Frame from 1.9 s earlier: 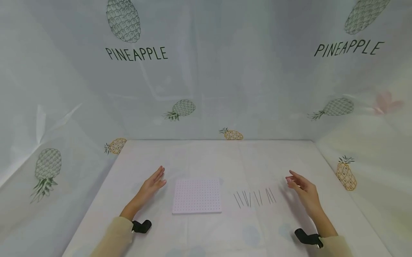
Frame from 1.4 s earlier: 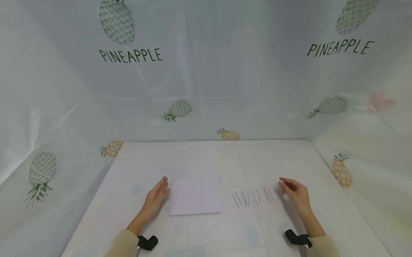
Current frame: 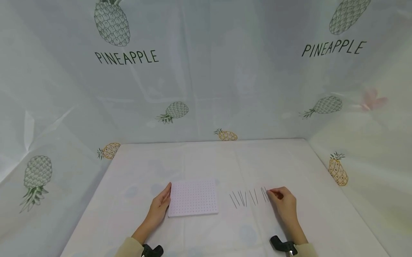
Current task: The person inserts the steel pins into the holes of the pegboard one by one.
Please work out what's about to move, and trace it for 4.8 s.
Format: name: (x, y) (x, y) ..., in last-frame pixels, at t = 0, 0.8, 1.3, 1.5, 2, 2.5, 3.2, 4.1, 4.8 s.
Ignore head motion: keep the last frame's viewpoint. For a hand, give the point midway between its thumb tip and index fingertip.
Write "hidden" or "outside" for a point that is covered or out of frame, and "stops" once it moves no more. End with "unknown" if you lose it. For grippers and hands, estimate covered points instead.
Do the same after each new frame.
thin steel pin: (268, 193) (268, 194) (268, 193) (267, 193) (267, 193) (269, 193) (268, 191) (263, 185) (245, 182)
right hand: (273, 195) (273, 198) (273, 199) (273, 200) (273, 199) (275, 196) (273, 194) (266, 188) (247, 184)

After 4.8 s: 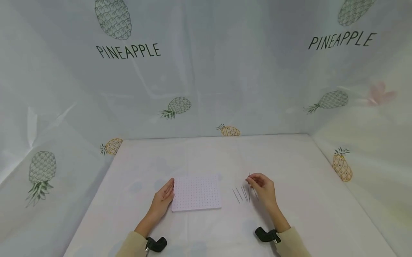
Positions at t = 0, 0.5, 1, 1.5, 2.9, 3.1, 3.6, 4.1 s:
thin steel pin: (248, 178) (229, 177) (212, 179) (199, 180) (186, 184) stops
right hand: (250, 180) (231, 179) (214, 180) (200, 179) (185, 185) stops

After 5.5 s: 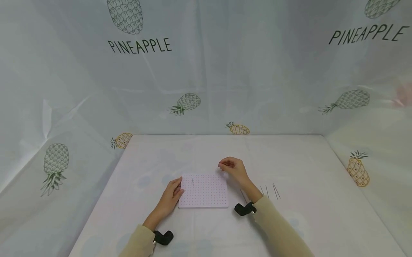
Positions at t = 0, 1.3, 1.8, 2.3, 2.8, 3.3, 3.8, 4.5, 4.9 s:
right hand: (221, 166) (267, 170) (282, 179) (285, 186) (284, 192) stops

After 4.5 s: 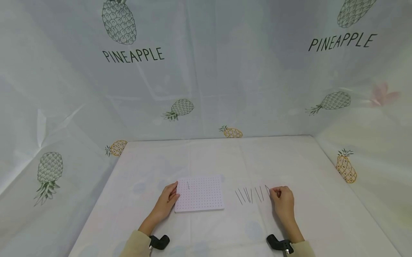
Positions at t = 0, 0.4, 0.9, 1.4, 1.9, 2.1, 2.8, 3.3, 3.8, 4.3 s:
thin steel pin: (270, 190) (270, 189) (276, 188) (275, 187) (275, 186) (275, 186) (277, 183) (277, 183) (276, 183) (279, 182)
right hand: (276, 194) (277, 193) (283, 191) (282, 190) stops

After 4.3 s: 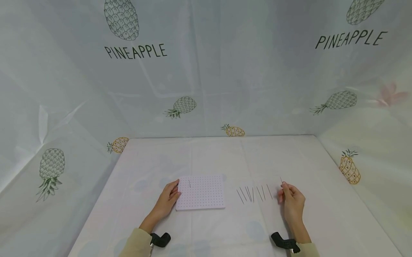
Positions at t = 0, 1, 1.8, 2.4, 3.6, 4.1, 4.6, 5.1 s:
thin steel pin: (282, 182) (285, 182) (282, 181) (273, 179) (244, 172) (228, 172) (218, 175) (207, 178)
right hand: (286, 187) (287, 186) (284, 185) (275, 181) (246, 173) (230, 173) (220, 175) (209, 179)

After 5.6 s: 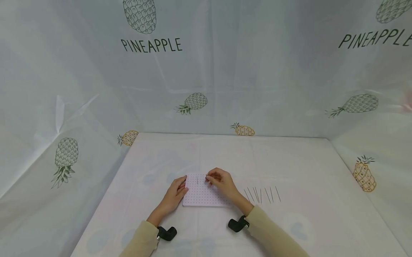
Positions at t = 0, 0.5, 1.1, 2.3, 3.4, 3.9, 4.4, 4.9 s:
right hand: (208, 180) (202, 181) (201, 182) (207, 182) (229, 172) (239, 168) (252, 168) (266, 172)

